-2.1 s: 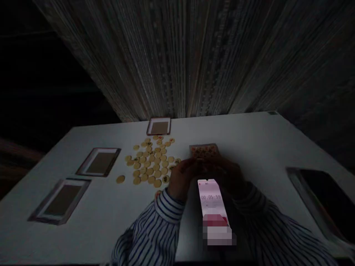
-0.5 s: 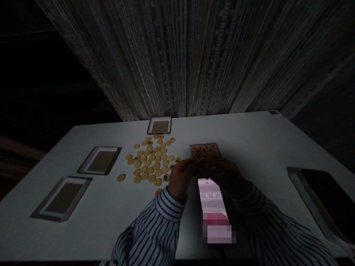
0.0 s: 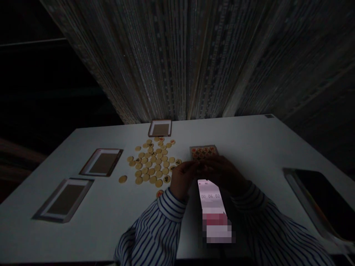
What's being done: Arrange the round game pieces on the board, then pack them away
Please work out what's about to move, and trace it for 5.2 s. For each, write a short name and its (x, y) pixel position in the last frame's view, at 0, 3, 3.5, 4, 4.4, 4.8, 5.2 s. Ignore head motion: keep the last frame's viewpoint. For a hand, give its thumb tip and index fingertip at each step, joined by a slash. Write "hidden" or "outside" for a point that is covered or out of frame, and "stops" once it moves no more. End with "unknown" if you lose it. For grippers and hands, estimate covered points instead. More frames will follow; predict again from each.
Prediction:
left hand: (198, 164)/(200, 164) (191, 162)/(193, 162) stops
right hand: (201, 172)/(197, 167) (205, 170)/(203, 167) (211, 168)/(208, 164) (213, 169)/(211, 166) (213, 169)/(210, 166) (208, 169)/(207, 165) (207, 169)/(206, 166)

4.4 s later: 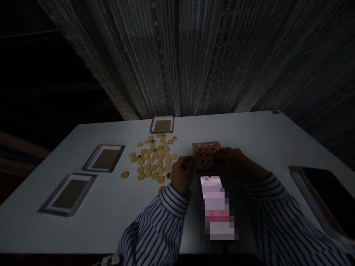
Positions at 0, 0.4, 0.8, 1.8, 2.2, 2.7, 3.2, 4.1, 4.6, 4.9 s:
round wooden piece with dark picture: (141, 177) (141, 177) (141, 177) (141, 177) hidden hidden hidden (132, 176) stops
left hand: (193, 160)/(195, 159) (194, 160)/(196, 159) (194, 160)/(196, 159) (178, 173)/(176, 168) (142, 186)/(142, 180) (140, 187)/(138, 179) (142, 181)/(142, 175) (132, 180)/(133, 175) (125, 181)/(131, 175) (126, 180)/(132, 176)
right hand: (216, 166)/(213, 163) (211, 166)/(210, 162) (210, 166)/(209, 163) (226, 148)/(222, 147) (213, 157)/(209, 154) (187, 167)/(183, 165) (168, 174)/(167, 175) (156, 174)/(156, 174) (150, 174)/(149, 173) (145, 178)/(145, 175)

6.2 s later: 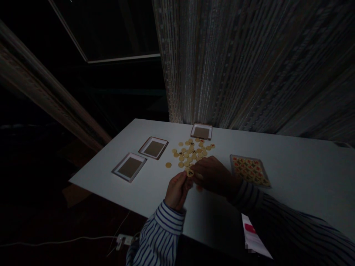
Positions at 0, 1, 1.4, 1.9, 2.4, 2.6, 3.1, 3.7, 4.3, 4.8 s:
round wooden piece with dark picture: (190, 173) (207, 177) (210, 177) (220, 177) (231, 178) (235, 176) (246, 165) (242, 167) hidden hidden
left hand: (188, 172)/(191, 173) (208, 181)/(205, 172) (211, 182)/(206, 172) (225, 185)/(217, 173) (233, 185)/(230, 174) (237, 181)/(235, 171) (246, 171)/(247, 163) (239, 171)/(242, 165) (244, 175)/(244, 168) (246, 175)/(246, 169)
right hand: (192, 176)/(193, 174) (213, 181)/(210, 177) (230, 178)/(225, 168) (260, 175)/(254, 168) (266, 174)/(263, 169) (270, 174)/(266, 169) (273, 174)/(269, 169) (266, 165)/(261, 165) (254, 174)/(250, 172) (254, 173)/(250, 172)

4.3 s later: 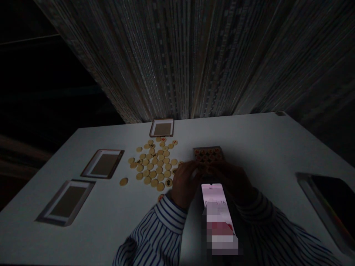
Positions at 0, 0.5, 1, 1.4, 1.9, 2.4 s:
right hand: (210, 168)/(207, 166) (207, 170)/(205, 168) (209, 170)/(206, 166) (208, 172)/(204, 168) (208, 172)/(202, 169) (205, 176)/(198, 169)

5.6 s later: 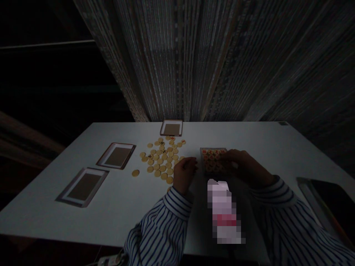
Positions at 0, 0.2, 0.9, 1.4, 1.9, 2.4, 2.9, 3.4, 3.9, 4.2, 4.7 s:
left hand: (195, 159)/(197, 160) (194, 159)/(196, 160) (196, 159)/(196, 162) (161, 173)/(161, 170) (161, 184)/(163, 177) (163, 181)/(165, 173) (163, 181)/(164, 174) (157, 177)/(156, 171) (149, 177)/(152, 170) (148, 175)/(152, 171) (148, 175)/(155, 173)
right hand: (221, 163)/(220, 163) (233, 163)/(230, 164) (239, 165)/(235, 164) (230, 168)/(227, 165) (208, 170)/(206, 174) (199, 171)/(196, 173) (191, 171)/(190, 172) (188, 174)/(186, 173) (183, 175)/(183, 175) (182, 176)/(180, 176) (168, 178)/(166, 176)

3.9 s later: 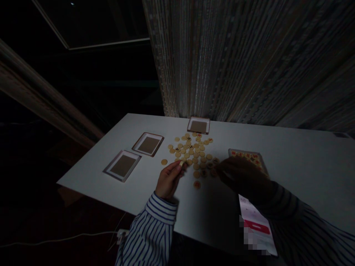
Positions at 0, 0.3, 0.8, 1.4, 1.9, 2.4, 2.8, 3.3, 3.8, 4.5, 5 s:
round wooden piece with orange picture: (164, 162) (164, 162) (164, 162) (164, 162) (164, 162) (165, 163) (165, 162) (164, 158) (165, 161) (166, 162) (169, 170)
round wooden piece with dark picture: (183, 163) (183, 164) (183, 164) (185, 166) (185, 172) (185, 176) stops
left hand: (182, 167)/(183, 161) (181, 165)/(184, 162) (181, 165)/(186, 165) (181, 166)/(186, 171) (169, 165)/(169, 165) (165, 165)/(165, 159) (165, 164)/(166, 160) (163, 160)/(165, 156) (163, 159)/(168, 160) (159, 159)/(165, 160) (158, 160)/(160, 159)
right hand: (219, 171)/(216, 171) (216, 172)/(212, 171) (200, 172)/(197, 170) (184, 171)/(185, 166) (186, 174)/(187, 171) (187, 179)/(187, 176) (184, 175)/(186, 172) (184, 171)/(184, 165) (178, 167)/(177, 162) (167, 164)/(168, 160) (170, 171)/(173, 165)

